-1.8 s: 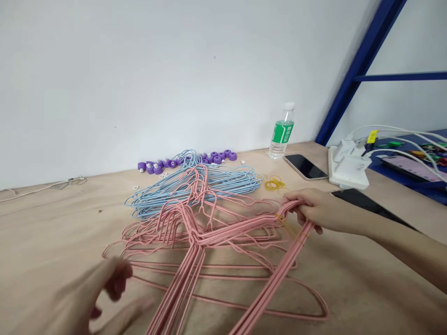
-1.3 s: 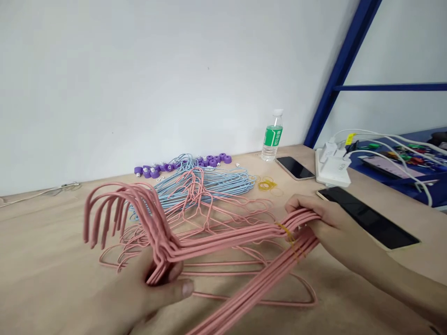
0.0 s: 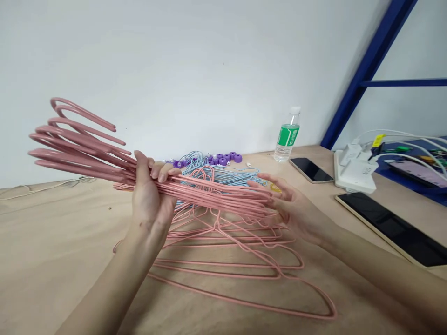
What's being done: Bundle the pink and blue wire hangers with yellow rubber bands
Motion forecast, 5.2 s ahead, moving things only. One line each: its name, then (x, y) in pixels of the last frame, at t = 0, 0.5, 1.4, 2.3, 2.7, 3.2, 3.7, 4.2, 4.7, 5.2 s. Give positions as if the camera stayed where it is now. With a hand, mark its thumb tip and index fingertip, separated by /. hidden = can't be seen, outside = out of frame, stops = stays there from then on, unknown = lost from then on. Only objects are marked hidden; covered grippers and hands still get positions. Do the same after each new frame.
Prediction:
banded bundle of pink wire hangers: (154, 179) (152, 182) (135, 180) (151, 185) (148, 182) (157, 184) (153, 184) (143, 182) (154, 185) (160, 187)
yellow rubber band: (274, 189) (243, 205) (260, 201) (209, 196) (210, 191) (213, 193) (208, 196) (196, 187) (224, 197) hidden
left hand: (126, 153)/(143, 175) (144, 158)/(141, 190) (123, 157)/(124, 184) (128, 163)/(130, 188) (125, 162)/(131, 188) (136, 164)/(138, 188) (130, 165)/(132, 186) (125, 162)/(124, 186) (135, 163)/(134, 188) (140, 163)/(139, 188)
right hand: (265, 196)/(256, 177) (228, 228)/(230, 184) (251, 220)/(248, 177) (227, 215)/(231, 223) (229, 202)/(235, 198) (222, 211)/(220, 203) (231, 229)/(229, 235) (239, 237)/(228, 251) (244, 220)/(232, 229) (234, 213)/(252, 198)

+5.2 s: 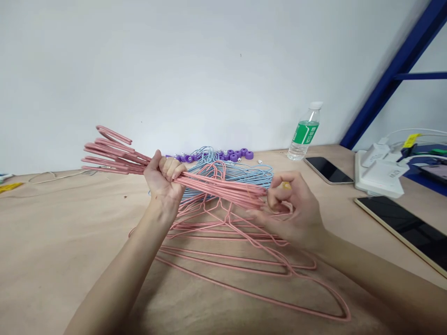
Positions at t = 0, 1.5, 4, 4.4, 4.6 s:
banded bundle of pink wire hangers: (175, 177) (172, 212) (201, 206) stops
left hand: (157, 153)/(156, 177) (157, 183)/(171, 188) (246, 204)/(250, 193) (245, 202)/(248, 189) (245, 202)/(248, 189)
right hand: (249, 206)/(269, 192) (328, 166)/(305, 151) (241, 181)/(238, 191) (290, 206)/(309, 212) (303, 197)/(317, 202)

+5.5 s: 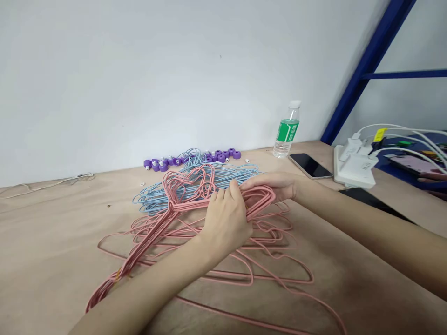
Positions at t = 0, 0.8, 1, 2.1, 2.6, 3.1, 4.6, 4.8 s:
banded bundle of pink wire hangers: (182, 216) (173, 209) (177, 213) (178, 214) (184, 222) (180, 226) (198, 265) (224, 287)
yellow rubber band: hidden hidden hidden hidden hidden (258, 230) (288, 288) outside
left hand: (239, 215)/(237, 186) (229, 193)/(224, 182) (233, 200)/(230, 190) (240, 201)/(232, 192) (252, 223)/(248, 205) (255, 228)/(257, 196) unknown
right hand: (235, 191)/(229, 199) (279, 202)/(280, 199) (258, 203)/(259, 202) (261, 192)/(270, 185) (247, 199)/(235, 187) (254, 199)/(241, 207) (313, 300)/(275, 254) (299, 199)/(288, 199)

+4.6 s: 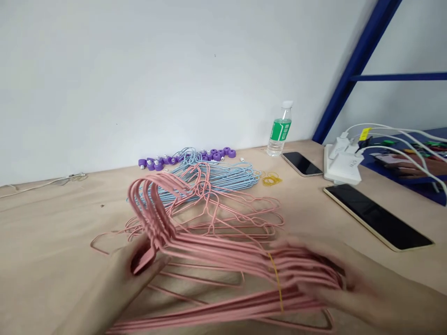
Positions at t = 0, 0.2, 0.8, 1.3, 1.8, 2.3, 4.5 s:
banded bundle of pink wire hangers: (192, 261) (217, 281) (226, 266) (229, 271) (227, 269) (225, 270) (233, 270)
yellow rubber band: (277, 279) (328, 323) (326, 297) (322, 298) (319, 299) (318, 300) (326, 285)
yellow rubber band: hidden hidden (274, 169) (251, 181) (244, 197) (263, 200) (240, 296)
right hand: (300, 288)/(266, 247) (289, 196)/(280, 196) (267, 164)/(268, 167) (247, 179)/(250, 178) (239, 193)/(245, 191) (247, 217)/(236, 174) (223, 197)/(206, 192)

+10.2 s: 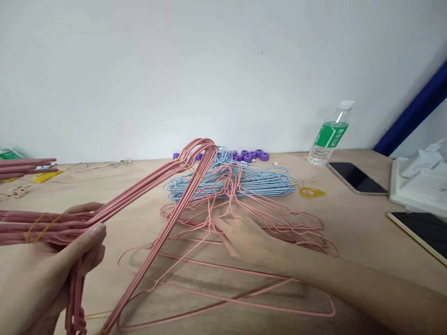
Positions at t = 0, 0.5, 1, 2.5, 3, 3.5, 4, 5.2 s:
banded bundle of pink wire hangers: (112, 228) (113, 229) (122, 227) (238, 269) (250, 272) (248, 279) stops
loose bunch of pink wire hangers: (230, 251) (234, 249) (241, 239) hidden (376, 195) (277, 224) (246, 225) (237, 225)
yellow rubber band: (191, 167) (192, 167) (195, 169) (304, 334) (324, 324) (321, 318) stops
yellow rubber band: (38, 228) (39, 228) (72, 218) hidden hidden hidden hidden hidden
left hand: (105, 234)/(105, 210) (104, 232)/(97, 209) (126, 220)/(107, 215) (232, 233)/(225, 220) (257, 244)/(247, 214) (276, 235)/(271, 202) (243, 212)/(250, 196) (278, 223)/(266, 213)
right hand: (228, 234)/(219, 234) (227, 238)/(224, 239) (233, 223)/(242, 186) unknown

